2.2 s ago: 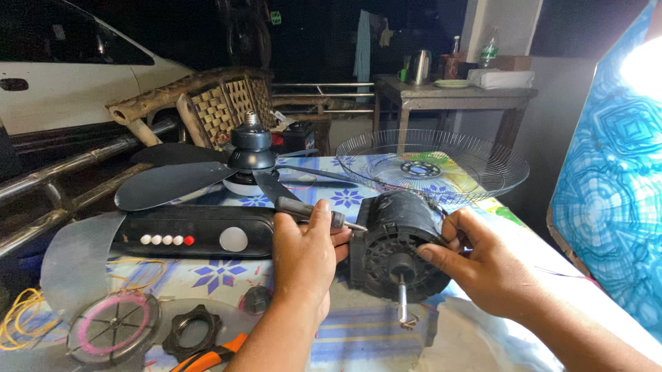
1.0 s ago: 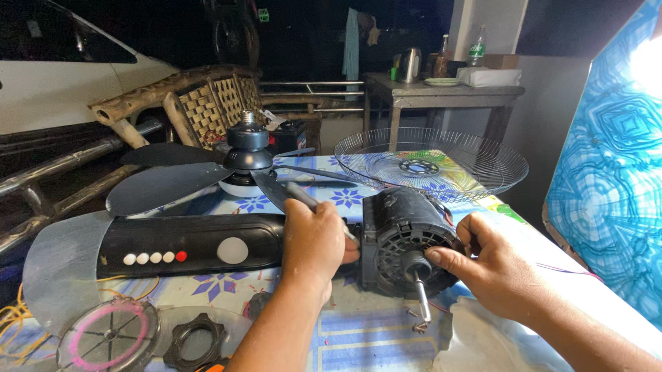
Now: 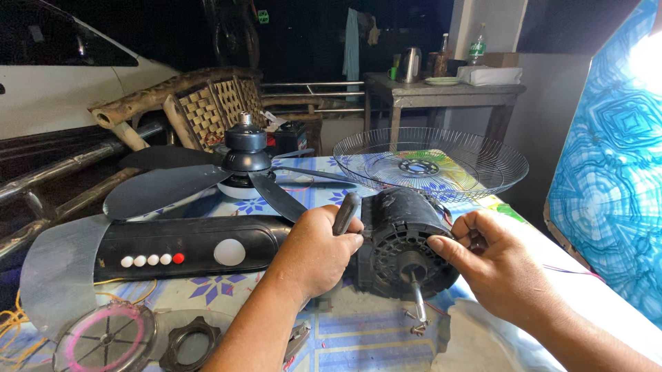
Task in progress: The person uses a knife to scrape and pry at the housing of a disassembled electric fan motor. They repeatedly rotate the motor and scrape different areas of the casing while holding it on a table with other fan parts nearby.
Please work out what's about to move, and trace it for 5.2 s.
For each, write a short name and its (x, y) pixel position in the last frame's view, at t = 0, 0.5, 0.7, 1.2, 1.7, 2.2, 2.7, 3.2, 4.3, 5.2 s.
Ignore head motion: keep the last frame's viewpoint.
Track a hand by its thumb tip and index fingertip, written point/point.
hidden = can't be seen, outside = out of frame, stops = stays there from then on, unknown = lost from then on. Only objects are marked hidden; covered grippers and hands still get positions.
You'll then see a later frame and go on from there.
black fan motor with attached control column: (408, 244) (409, 243) (404, 244) (392, 236) (390, 231) (390, 233) (391, 233) (391, 234) (407, 246) (405, 247)
black-handled screwdriver: (345, 215) (312, 189) (322, 199) (346, 192) (346, 199) (344, 202) (343, 208) (350, 204) (366, 212) (343, 240)
left hand: (360, 237)/(358, 238) (311, 169)/(330, 179) (313, 166)/(332, 201) (363, 184)/(352, 202) (359, 188)/(353, 216) (359, 191)/(349, 213) (352, 193)/(348, 215) (359, 194)/(357, 211) (381, 227)/(368, 228) (358, 257)/(355, 241)
right hand: (436, 244)/(454, 251) (437, 242)/(450, 238) (426, 249)/(436, 231) (370, 273)/(415, 217) (364, 256)/(420, 205) (366, 257)/(417, 204) (366, 257)/(415, 201) (365, 257)/(414, 201) (422, 237)/(441, 247) (432, 215)/(418, 242)

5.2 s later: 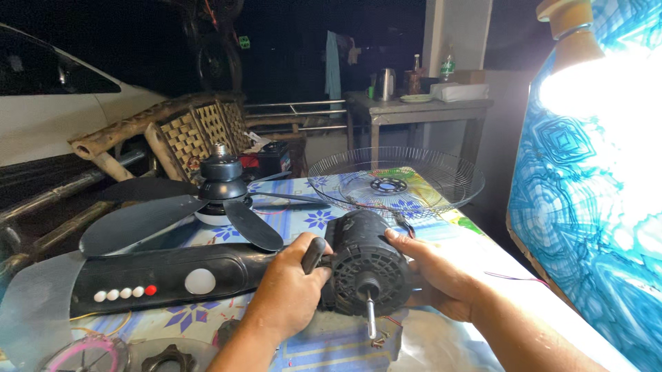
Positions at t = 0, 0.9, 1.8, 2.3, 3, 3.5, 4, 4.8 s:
black fan motor with attached control column: (367, 260) (374, 248) stops
black-handled screwdriver: (312, 256) (306, 251) (314, 271) (312, 281) (315, 286) (314, 288) (314, 311) (314, 311)
knife with orange wooden handle: hidden hidden hidden outside outside outside (345, 241) (272, 197)
left hand: (326, 271)/(323, 257) (327, 260)/(329, 267) (326, 284)/(308, 282) (324, 297)/(306, 287) (327, 306)/(311, 293) (316, 308)/(310, 290) (281, 233)/(303, 246) (258, 182)/(272, 187)
right hand: (392, 230)/(385, 254) (385, 235)/(409, 206) (395, 221)/(392, 216) (346, 368)/(336, 313) outside/(327, 345) outside (344, 266)/(348, 256) (388, 236)/(394, 240)

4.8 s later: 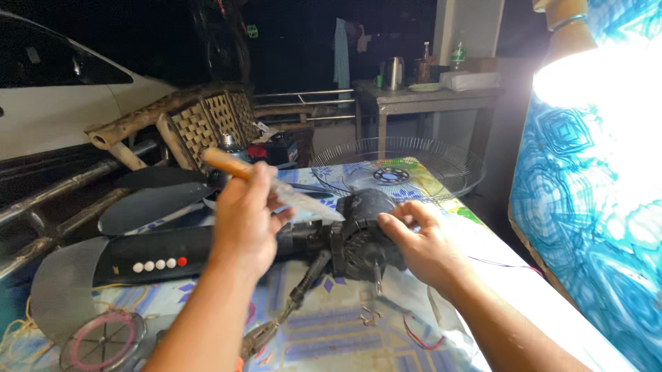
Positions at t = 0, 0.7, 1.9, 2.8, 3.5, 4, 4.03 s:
knife with orange wooden handle: (271, 184) (318, 215) (327, 197) (350, 182) (357, 171) (345, 173) (344, 173)
left hand: (259, 169)/(272, 175) (298, 184)/(320, 196) (318, 168)/(327, 173) (360, 177)/(358, 176) (376, 198)/(374, 200) (371, 205)/(366, 204) (369, 203)/(365, 202)
right hand: (384, 223)/(391, 227) (390, 211)/(373, 227) (389, 237)/(391, 218) (379, 219)/(369, 226) (380, 213)/(367, 229) (389, 210)/(378, 223) (388, 212)/(386, 223)

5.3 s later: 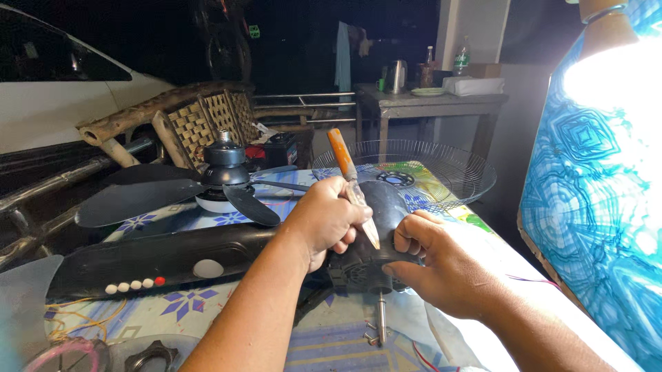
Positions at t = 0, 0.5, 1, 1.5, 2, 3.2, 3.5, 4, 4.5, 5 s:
knife with orange wooden handle: (354, 188) (355, 193) (360, 176) (346, 168) (351, 165) (354, 163) (347, 162) (301, 183) (304, 177) (314, 188)
left hand: (369, 211)/(361, 208) (359, 193)/(357, 206) (369, 186)/(369, 197) (371, 194)/(366, 181) (373, 197)/(367, 191) (377, 196)/(369, 191) (370, 191)/(364, 188) (327, 187)/(324, 194) (323, 194)/(321, 198) (326, 203)/(326, 207)
right hand: (391, 274)/(401, 250) (386, 274)/(400, 254) (388, 269)/(402, 247) (393, 260)/(408, 243) (389, 264)/(404, 242) (388, 261)/(403, 239) (387, 260)/(406, 239) (381, 254)/(403, 239) (384, 252)/(405, 239) (366, 265)/(402, 242)

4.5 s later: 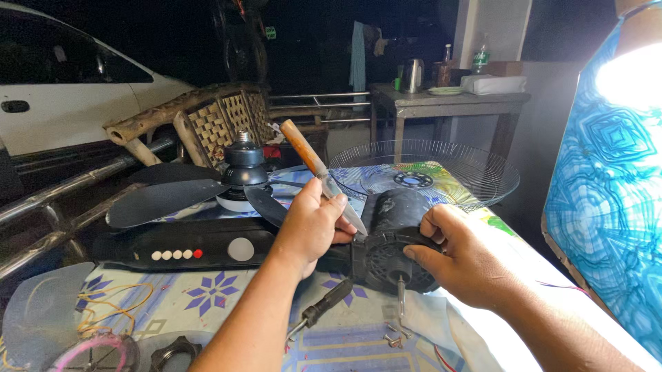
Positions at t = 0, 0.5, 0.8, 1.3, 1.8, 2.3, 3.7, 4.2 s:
knife with orange wooden handle: (325, 179) (335, 190) (341, 191) (342, 187) (334, 192) (337, 185) (302, 179) (325, 265)
left hand: (343, 195)/(341, 199) (346, 205)/(346, 208) (352, 209)/(352, 209) (354, 208)/(355, 208) (347, 207)/(347, 210) (350, 203)/(350, 205) (323, 197)/(312, 177) (336, 253)/(336, 265)
right hand: (405, 254)/(427, 241) (388, 267)/(425, 245) (385, 265)/(422, 237) (387, 260)/(422, 234) (391, 256)/(421, 235) (389, 250)/(424, 235) (406, 258)/(441, 254) (419, 221)/(437, 241)

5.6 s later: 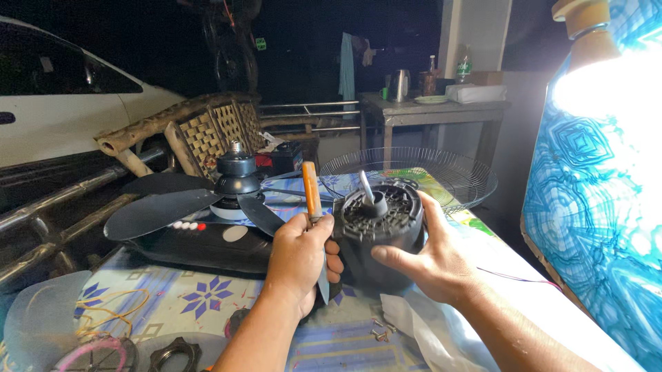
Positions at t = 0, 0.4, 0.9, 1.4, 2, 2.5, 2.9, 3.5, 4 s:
black fan motor with attached control column: (380, 234) (376, 230) (374, 231) (374, 233) (379, 232) (382, 252) (384, 273) (381, 274) (390, 269)
knife with orange wooden handle: (317, 229) (314, 223) (306, 215) (285, 214) (293, 217) (282, 213) (283, 216) (276, 214) (289, 217)
left hand: (328, 216)/(329, 231) (321, 212)/(328, 225) (323, 216)/(319, 221) (293, 205)/(288, 211) (301, 204)/(303, 210) (290, 205)/(292, 210) (283, 206)/(287, 213) (278, 204)/(283, 209) (294, 204)/(293, 211)
right hand: (377, 253)/(415, 189) (390, 241)/(410, 194) (374, 267)/(412, 189) (376, 284)/(411, 188) (386, 283)/(411, 187) (389, 295)/(404, 201) (420, 260)/(406, 221) (389, 283)/(381, 227) (415, 273)/(389, 240)

